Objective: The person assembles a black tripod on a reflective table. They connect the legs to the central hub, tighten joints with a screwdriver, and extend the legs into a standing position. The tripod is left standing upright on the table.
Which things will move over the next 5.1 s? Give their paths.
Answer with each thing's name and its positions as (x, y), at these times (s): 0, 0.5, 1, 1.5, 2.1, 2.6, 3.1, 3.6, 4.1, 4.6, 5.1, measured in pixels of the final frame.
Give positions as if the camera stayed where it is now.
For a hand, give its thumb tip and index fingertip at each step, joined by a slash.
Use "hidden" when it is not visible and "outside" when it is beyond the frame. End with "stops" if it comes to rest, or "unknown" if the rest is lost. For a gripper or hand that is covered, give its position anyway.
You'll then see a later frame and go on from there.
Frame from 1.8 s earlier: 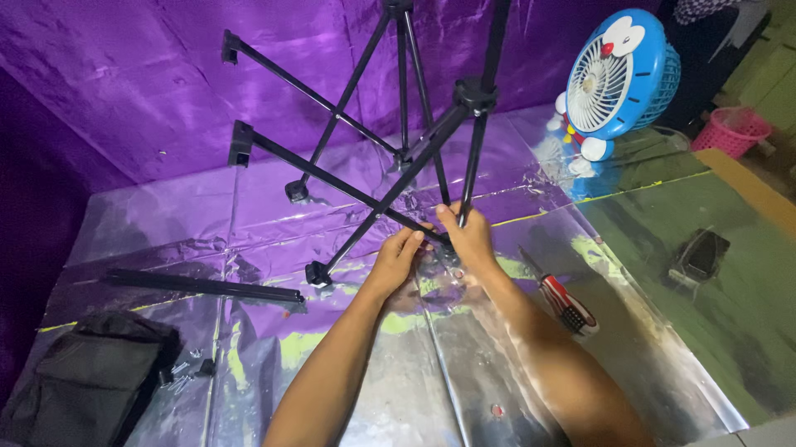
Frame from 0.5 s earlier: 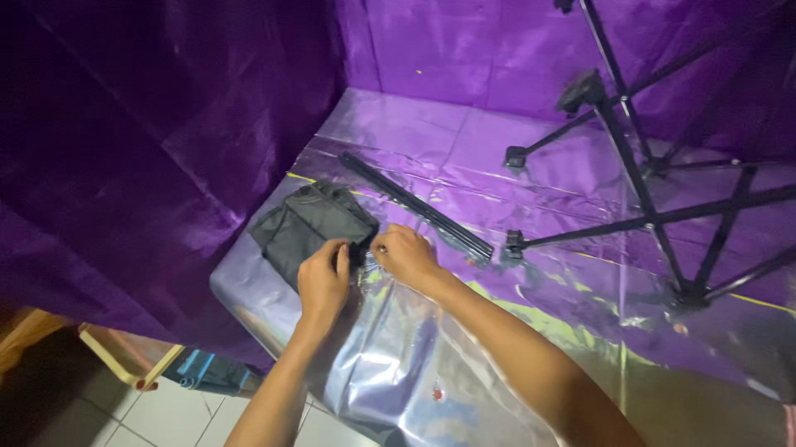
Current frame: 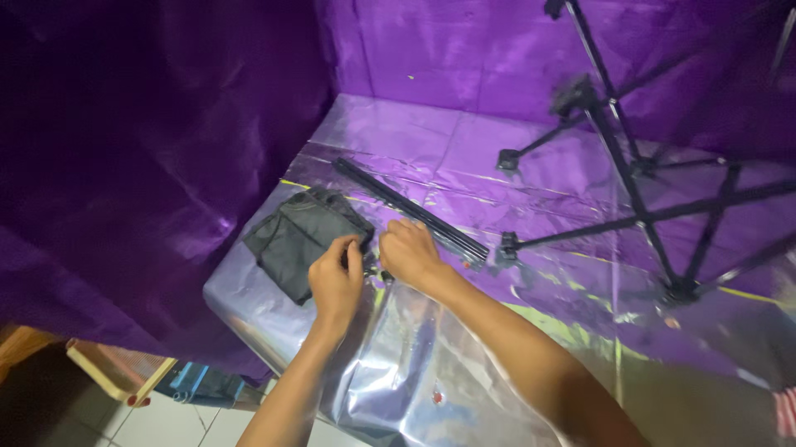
black folding tripod frame: (647, 184) (647, 184) (671, 165) (677, 176) (668, 181) (689, 150) (689, 147) (701, 145) (699, 151) (709, 150) (695, 158)
small silver screw: hidden (596, 280) (676, 306) (681, 302) (688, 301) (730, 304) (734, 317) (730, 322) (733, 325) (731, 328) (731, 333)
left hand: (353, 243)/(355, 237) (580, 241)/(576, 231) (655, 272)/(660, 256) (660, 292)/(673, 268) (663, 287)/(680, 274) (680, 287)/(698, 276) (682, 296)/(701, 284) (691, 307)/(709, 295) (697, 309)/(714, 301) (707, 308)/(716, 306) (684, 313)/(701, 308)
right hand: (386, 256)/(388, 252) (604, 265)/(606, 259) (685, 311)/(682, 305) (686, 311)/(688, 310) (693, 312)/(695, 312) (736, 316)/(747, 312) (741, 332)/(754, 329) (736, 340)/(748, 336) (738, 340)/(755, 337) (732, 342)/(750, 341) (728, 343)/(749, 345)

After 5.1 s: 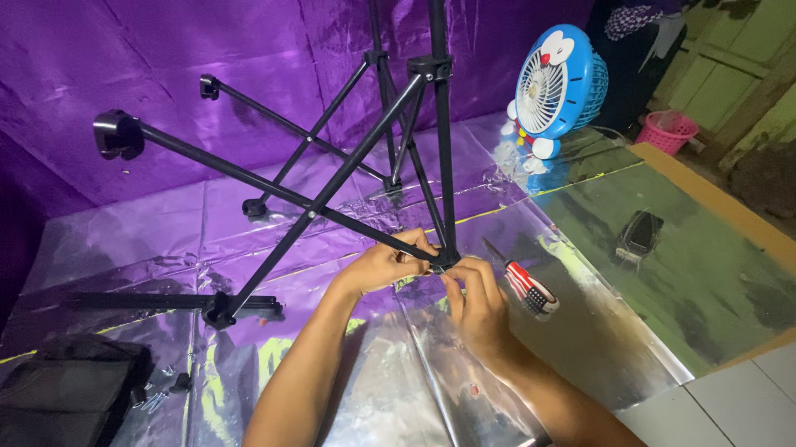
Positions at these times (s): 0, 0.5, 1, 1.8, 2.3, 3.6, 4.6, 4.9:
black folding tripod frame: (351, 164) (351, 164) (356, 171) (360, 171) (362, 171) (367, 170) (408, 214) (414, 221)
left hand: (424, 269)/(432, 258) (428, 265)/(432, 259) (431, 269)/(435, 262) (433, 268)/(436, 261) (436, 267)/(436, 262) (441, 266)/(445, 257) (459, 294)/(459, 282) (459, 298)/(462, 287)
right hand: (445, 278)/(452, 272) (445, 274)/(452, 273) (439, 270)/(455, 283) (452, 285)/(457, 275) (453, 277)/(460, 279) (459, 269)/(467, 274) (480, 299)/(488, 297) (478, 301)/(485, 303)

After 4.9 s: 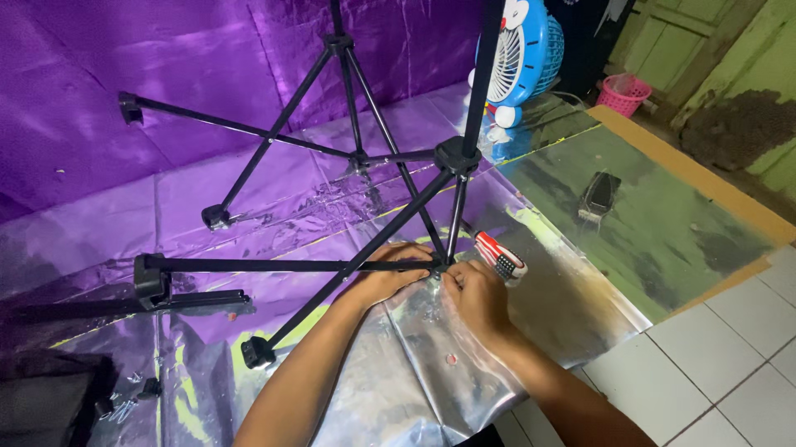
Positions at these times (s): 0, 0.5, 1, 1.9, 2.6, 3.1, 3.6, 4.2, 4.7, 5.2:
black folding tripod frame: (376, 202) (380, 204) (377, 204) (377, 186) (390, 174) (330, 162) (275, 152) (289, 143) stops
flag-patterned screwdriver: (493, 250) (493, 250) (493, 250) (555, 190) (549, 144) (506, 137) (440, 115) (438, 121) stops
left hand: (427, 275)/(429, 264) (428, 272)/(433, 262) (430, 275)/(432, 265) (469, 223)/(451, 201) (480, 158)/(448, 110) (420, 138)/(396, 101) (351, 107)/(320, 72) (367, 110)/(347, 80) (368, 107)/(346, 77) (376, 123)/(334, 92)
right hand: (445, 276)/(452, 277) (445, 275)/(450, 281) (443, 278)/(455, 277) (551, 203)/(563, 177) (543, 158)/(547, 135) (501, 150)/(503, 131) (443, 128)/(452, 107) (455, 143)/(457, 120) (454, 137)/(455, 115) (458, 136)/(459, 113)

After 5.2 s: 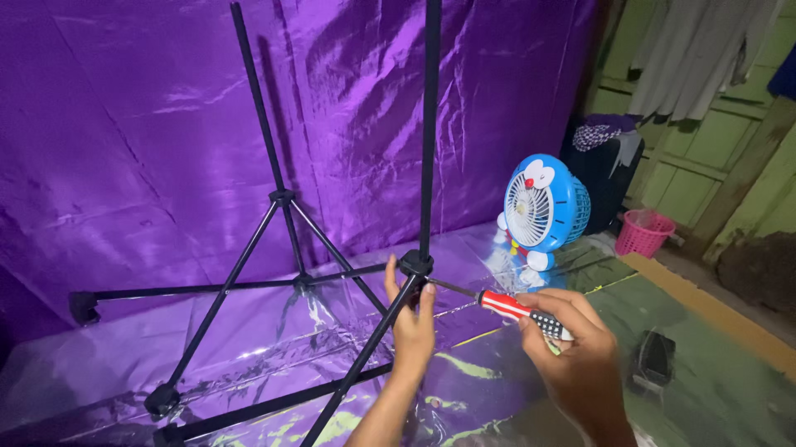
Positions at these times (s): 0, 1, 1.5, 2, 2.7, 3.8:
flag-patterned screwdriver: (507, 308) (502, 314) (499, 327) (504, 322) (500, 334) (497, 337)
left hand: (431, 288)/(392, 257) (420, 283)/(411, 256) (419, 284)/(411, 261) (423, 288)/(416, 265) stops
right hand: (522, 321)/(522, 299) (520, 335)/(537, 319) (516, 347)/(531, 333) (525, 338)/(535, 328) (527, 333)/(526, 354) (515, 331)/(515, 367)

